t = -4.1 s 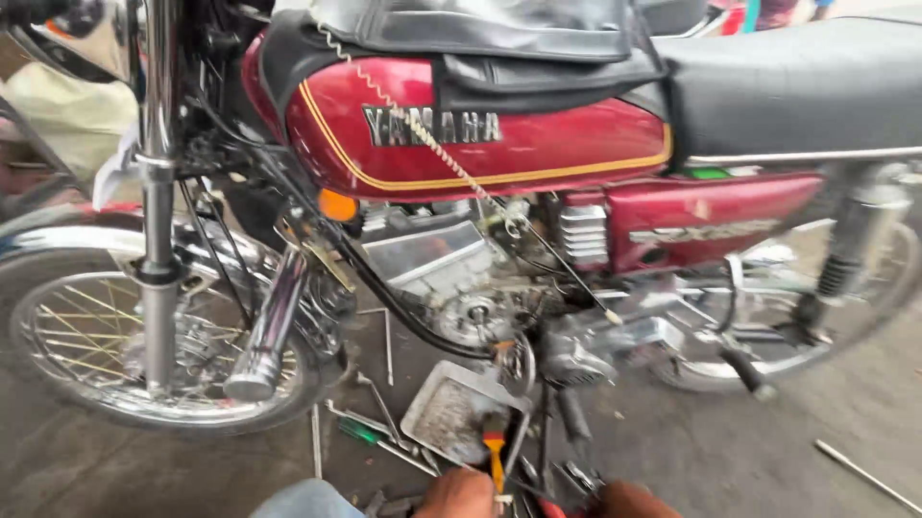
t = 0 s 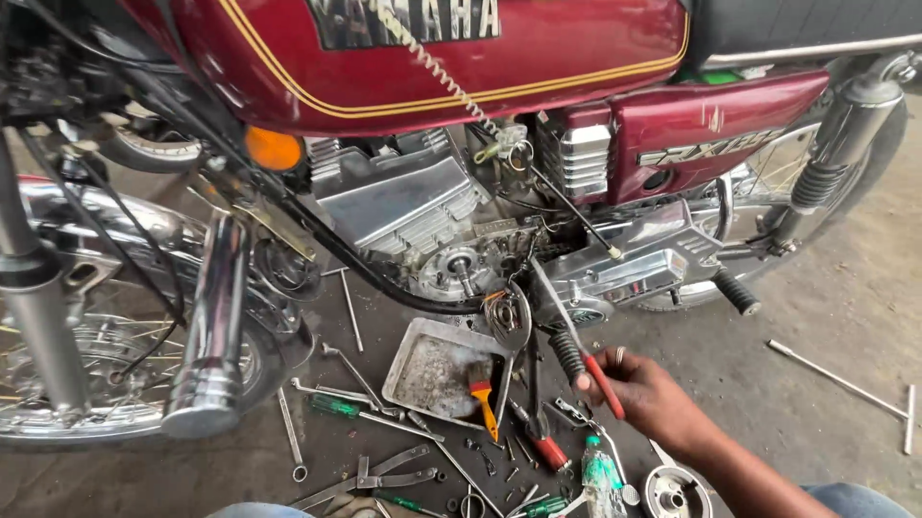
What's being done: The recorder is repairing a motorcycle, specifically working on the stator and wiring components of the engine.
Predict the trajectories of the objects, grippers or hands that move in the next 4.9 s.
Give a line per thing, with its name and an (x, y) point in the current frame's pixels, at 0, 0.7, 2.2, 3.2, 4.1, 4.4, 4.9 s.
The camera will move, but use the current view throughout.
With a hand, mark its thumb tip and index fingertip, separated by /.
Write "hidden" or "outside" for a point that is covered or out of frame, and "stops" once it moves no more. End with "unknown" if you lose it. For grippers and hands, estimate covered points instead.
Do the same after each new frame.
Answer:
round metal stator plate with coil and wires: (507, 315) (507, 315) (521, 327) (516, 323) (525, 319) stops
red-handled scissors: (589, 360) (565, 326) (531, 487) stops
left hand: outside/(462, 486) (478, 336)/(469, 325) (507, 341)/(510, 342) (499, 333)/(486, 328) (516, 314)/(502, 328) (516, 314)/(508, 325) (517, 314)/(510, 328)
right hand: (579, 382)/(584, 387) (566, 364)/(574, 361) (563, 507)/(561, 506) (554, 326)/(556, 323) (536, 337)/(535, 323) (553, 335)/(552, 331) (569, 345)/(565, 337)

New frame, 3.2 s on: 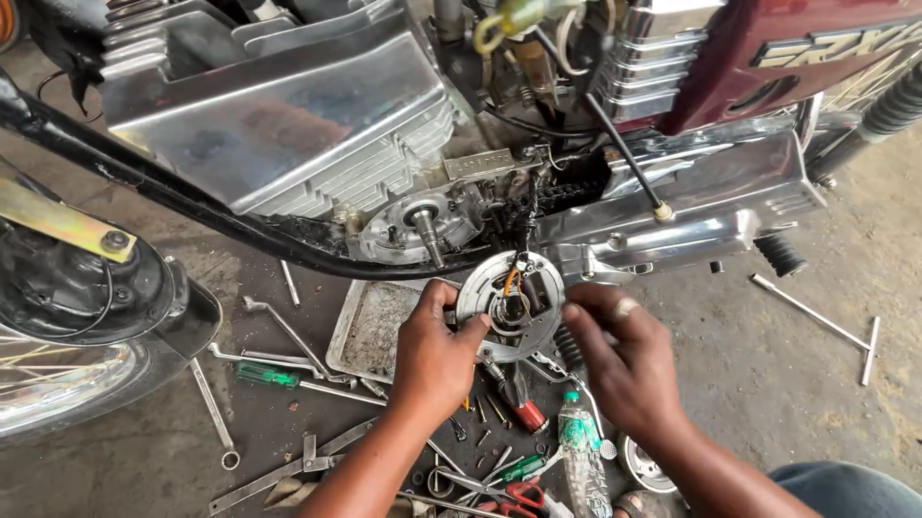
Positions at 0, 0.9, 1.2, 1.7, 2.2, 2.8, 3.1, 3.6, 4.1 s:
round metal stator plate with coil and wires: (510, 305) (524, 300) (525, 303) (529, 302) (530, 304) (534, 310) (536, 305) (552, 303) (555, 305)
left hand: (484, 317)/(464, 310) (511, 292)/(488, 309) (512, 295)/(496, 305) (514, 294)/(499, 309) (513, 295)/(499, 312) (516, 297)/(503, 314) (519, 294)/(500, 319) (520, 283)/(517, 317) (530, 290)/(524, 313)
right hand: (568, 314)/(568, 305) (538, 324)/(535, 302) (562, 320)/(558, 312) (581, 330)/(575, 317) (555, 322)/(554, 311) (579, 318)/(567, 319) (587, 310)/(574, 312) (604, 296)/(590, 302) (607, 295)/(591, 295)

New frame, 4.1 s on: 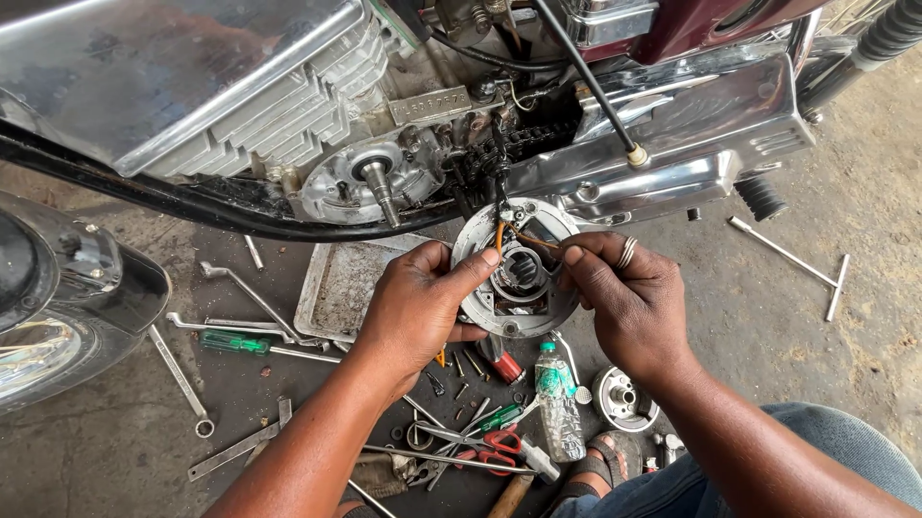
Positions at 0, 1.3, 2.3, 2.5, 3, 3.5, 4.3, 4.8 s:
left hand: (491, 253)/(487, 277) (486, 258)/(484, 272) (484, 268)/(479, 278) (482, 269)/(479, 277) (485, 271)/(474, 278) (490, 268)/(472, 279) (498, 266)/(464, 294) (480, 271)/(470, 286)
right hand: (575, 254)/(559, 255) (569, 249)/(568, 248) (555, 276)/(557, 258) (562, 290)/(562, 278) (505, 304)/(513, 274) (518, 282)/(518, 277) (543, 281)/(543, 267) (523, 295)/(504, 272)

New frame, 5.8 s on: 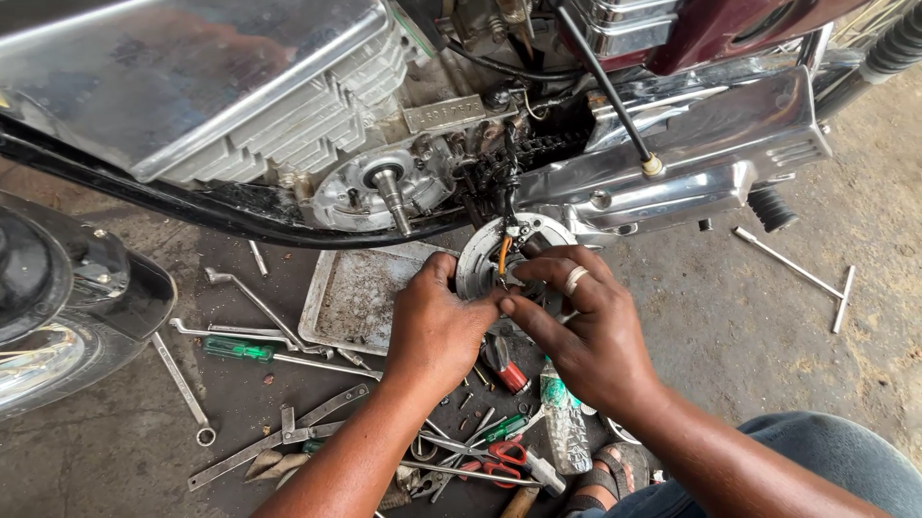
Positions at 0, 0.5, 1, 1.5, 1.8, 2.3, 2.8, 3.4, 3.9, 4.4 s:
round metal stator plate with coil and wires: (517, 273) (521, 274) (519, 276) (519, 275) (523, 272) (507, 263) (563, 261) (556, 263) stops
left hand: (508, 293)/(472, 290) (511, 291)/(478, 287) (513, 293)/(477, 288) (510, 291)/(476, 290) (510, 292)/(482, 285) (484, 284)/(450, 245) (520, 305)/(522, 295) (523, 304)/(507, 290) (532, 291)/(513, 264) (521, 293)/(522, 285)
right hand: (510, 307)/(520, 278) (551, 283)/(555, 273) (546, 292)/(545, 276) (544, 297)/(540, 280) (572, 274)/(574, 271) (589, 290)/(593, 265) (625, 257)/(606, 267) (617, 264)/(598, 272) (615, 262)/(597, 273) (573, 315)/(581, 292)

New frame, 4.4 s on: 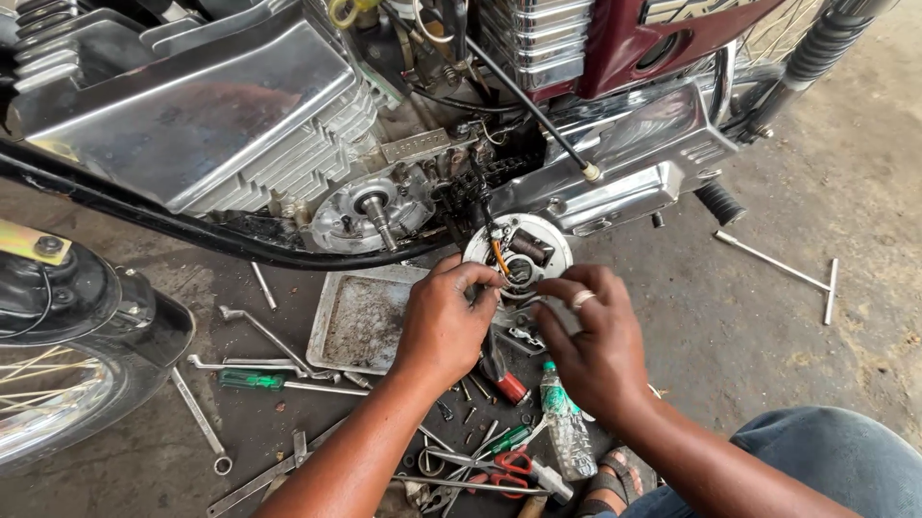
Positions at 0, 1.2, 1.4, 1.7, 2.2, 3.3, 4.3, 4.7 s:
left hand: (493, 293)/(493, 287) (508, 288)/(516, 270) (513, 288)/(518, 273) (518, 282)/(517, 271) (522, 277)/(519, 266) (525, 281)/(527, 267) (520, 283)/(523, 268) (534, 279)/(524, 265)
right hand: (537, 308)/(542, 287) (544, 289)/(544, 284) (544, 290)/(541, 283) (561, 290)/(557, 286) (550, 290)/(551, 283) (544, 288)/(545, 277) (534, 289)/(536, 279) (529, 288)/(534, 282)

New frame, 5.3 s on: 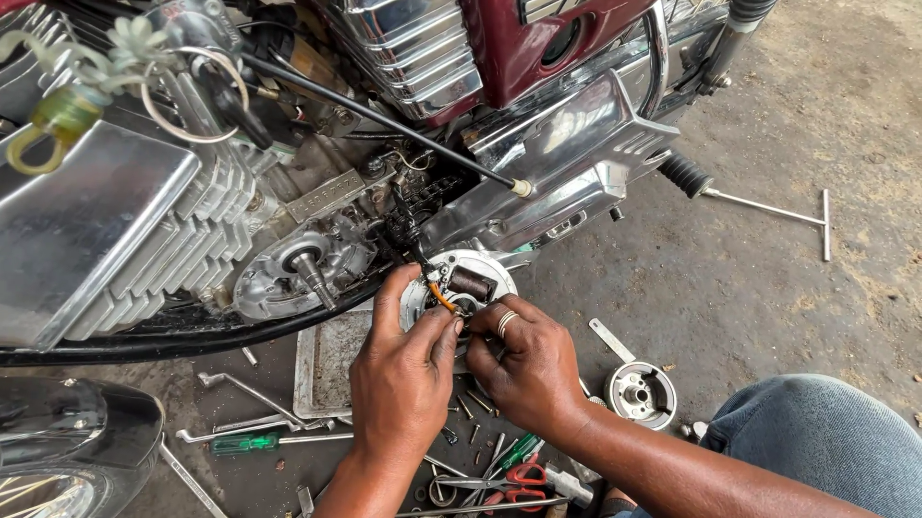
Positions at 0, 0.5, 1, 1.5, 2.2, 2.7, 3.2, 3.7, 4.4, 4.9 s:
left hand: (457, 326)/(450, 314) (457, 329)/(450, 315) (452, 331)/(446, 315) (452, 332)/(446, 308) (447, 337)/(438, 324) stops
right hand: (476, 341)/(477, 332) (467, 340)/(467, 325) (467, 337)/(468, 326) (466, 334)/(471, 325) (473, 333)/(475, 327) (473, 331)/(478, 328) (483, 336)/(464, 312) (463, 335)/(456, 321) (459, 330)/(454, 322) (471, 339)/(467, 324)

